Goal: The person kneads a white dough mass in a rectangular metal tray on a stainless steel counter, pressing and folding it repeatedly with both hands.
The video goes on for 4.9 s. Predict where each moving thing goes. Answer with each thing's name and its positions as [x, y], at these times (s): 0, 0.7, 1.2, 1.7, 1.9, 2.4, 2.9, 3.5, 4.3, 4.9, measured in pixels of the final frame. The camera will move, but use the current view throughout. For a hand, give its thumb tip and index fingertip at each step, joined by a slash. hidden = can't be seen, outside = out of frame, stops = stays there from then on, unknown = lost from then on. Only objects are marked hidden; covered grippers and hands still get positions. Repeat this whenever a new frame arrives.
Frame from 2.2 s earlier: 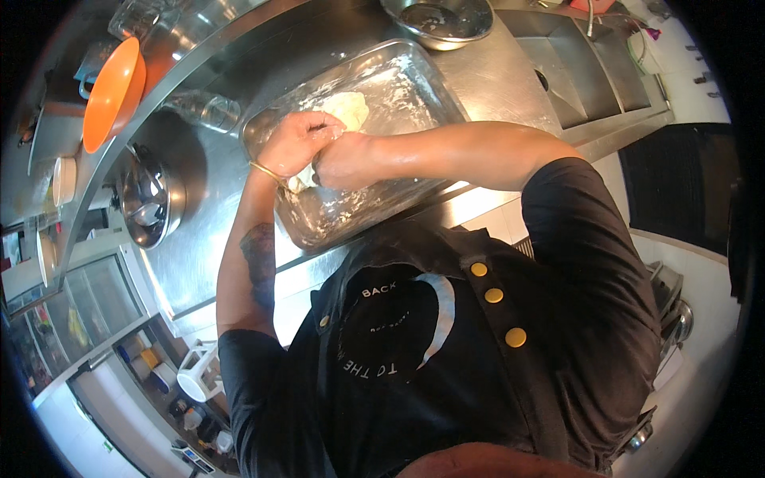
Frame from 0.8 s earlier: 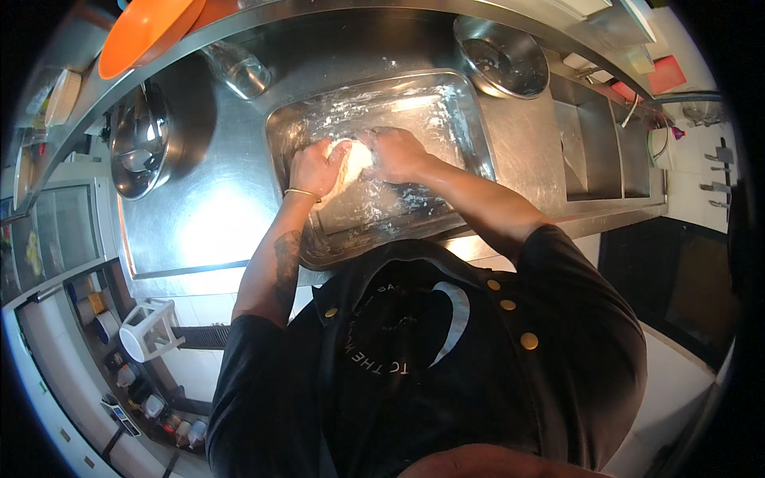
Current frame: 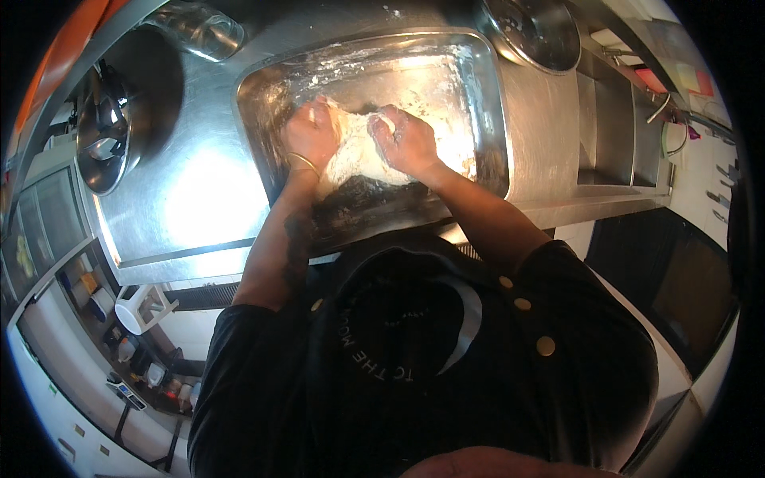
white dough mass: [356, 151] [367, 127] [350, 128] [377, 153] [381, 152] [386, 149] [377, 138] [372, 113] [388, 111] [392, 121]
left hand: [323, 99]/[319, 110] [319, 87]/[329, 75] [312, 93]/[330, 78] [350, 110]/[355, 96] [348, 109]/[349, 91] [379, 118]/[362, 82] [378, 102]/[369, 81] [332, 74]/[343, 76] [385, 94]/[377, 65] [375, 79]/[369, 83]
right hand: [374, 123]/[380, 118] [418, 91]/[402, 77] [373, 92]/[378, 70] [362, 125]/[380, 102] [367, 101]/[390, 94] [376, 98]/[394, 67] [363, 173]/[385, 96] [370, 112]/[384, 83] [399, 96]/[404, 91] [396, 150]/[412, 88]

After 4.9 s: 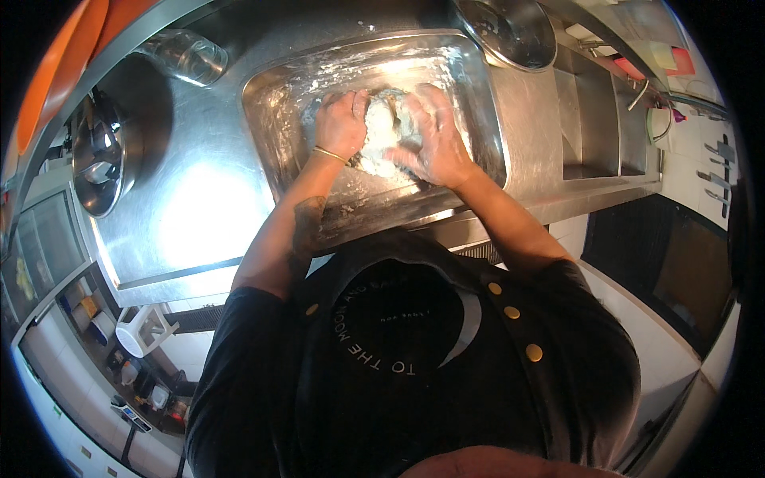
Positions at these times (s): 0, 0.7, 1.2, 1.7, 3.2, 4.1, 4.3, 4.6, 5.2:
white dough mass: [382, 134] [367, 124] [374, 185] [364, 169] [362, 145] [360, 135] [363, 179] [364, 188] [371, 157]
left hand: [364, 93]/[357, 98] [338, 86]/[339, 94] [387, 212]/[362, 138] [373, 170]/[368, 147] [361, 123]/[353, 113] [363, 142]/[344, 90] [382, 211]/[357, 148] [368, 191]/[358, 174] [364, 129]/[343, 111]
right hand: [388, 161]/[400, 100] [354, 123]/[370, 86] [353, 158]/[368, 128] [361, 185]/[371, 145] [359, 151]/[364, 118] [346, 122]/[359, 92] [366, 195]/[368, 159] [363, 205]/[358, 176] [359, 119]/[359, 108]

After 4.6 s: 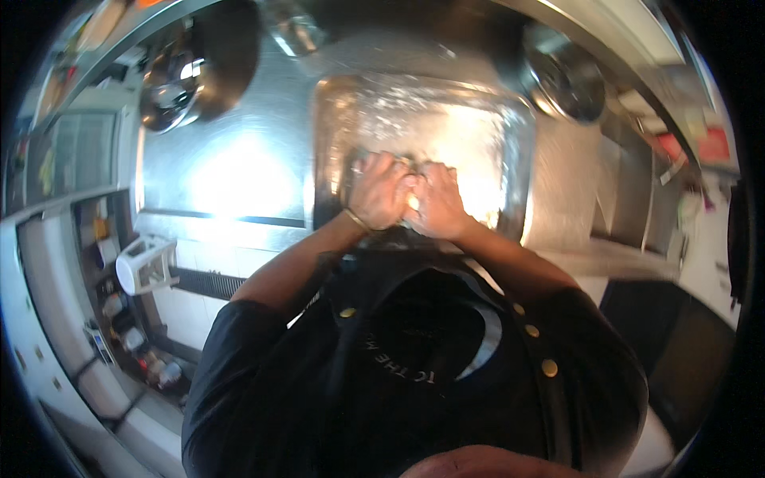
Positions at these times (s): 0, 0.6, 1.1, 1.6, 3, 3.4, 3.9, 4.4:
white dough mass: [410, 189] [423, 168] [424, 172] [416, 174] [324, 170] [317, 165] [319, 175] [325, 165]
left hand: [414, 191]/[410, 173] [426, 138]/[413, 119] [426, 153]/[419, 126] [415, 140]/[411, 138] [323, 162]/[315, 126] [319, 164]/[310, 129] [315, 168]/[301, 139] [323, 145]/[306, 135]
right hand: [404, 205]/[408, 177] [422, 132]/[425, 124] [423, 184]/[433, 140] [416, 161]/[427, 134] [321, 207]/[334, 142] [314, 205]/[327, 140] [308, 190]/[321, 140] [310, 178]/[336, 129]

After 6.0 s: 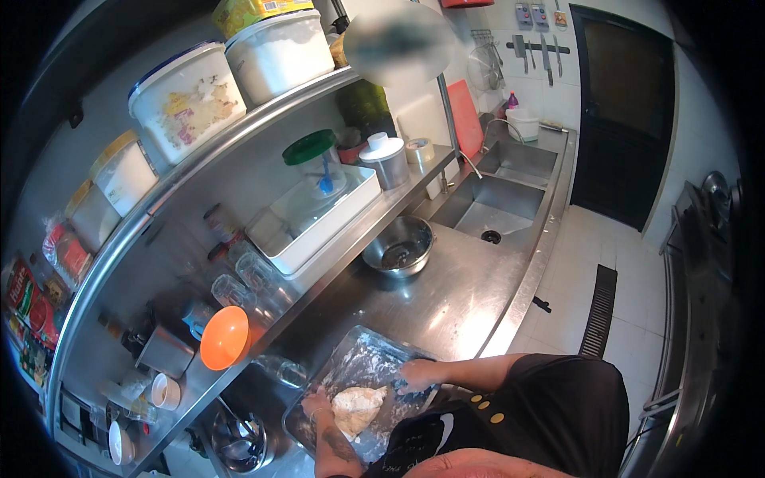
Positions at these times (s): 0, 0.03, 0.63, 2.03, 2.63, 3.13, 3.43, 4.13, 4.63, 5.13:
white dough mass: [357, 409] [357, 409] [356, 403] [366, 404] [369, 402] [371, 399] [367, 404] [383, 411] [379, 410] [383, 423]
left hand: [320, 390]/[313, 398] [320, 390]/[315, 398] [339, 383]/[338, 379] [364, 397]/[340, 387] [368, 397]/[345, 387] [364, 397]/[345, 388] [366, 399]/[348, 390] [389, 416]/[375, 399] [390, 414]/[372, 396] [373, 416]/[358, 408]
right hand: [400, 394]/[400, 378] [401, 395]/[401, 379] [382, 397]/[370, 379] [435, 371]/[428, 366] [428, 392]/[430, 385] [389, 394]/[387, 384] [388, 390]/[374, 386] [400, 402]/[398, 399] [382, 391]/[384, 384] [379, 427]/[361, 407]

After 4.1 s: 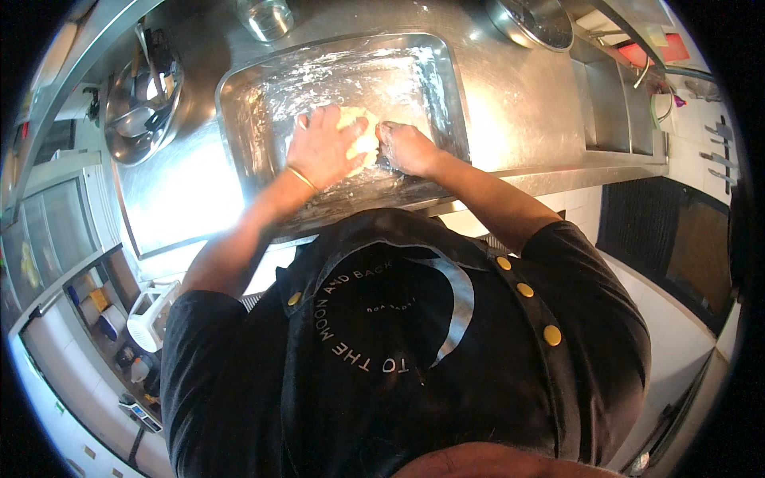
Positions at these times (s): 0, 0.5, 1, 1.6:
white dough mass: [349, 139] [354, 140] [339, 155] [335, 144]
left hand: [361, 157]/[361, 123] [368, 160]/[365, 120] [344, 145]/[330, 120] [322, 112]/[306, 98]
right hand: [379, 144]/[378, 138] [379, 122]/[383, 112] [337, 162]/[336, 121] [327, 126]/[332, 107]

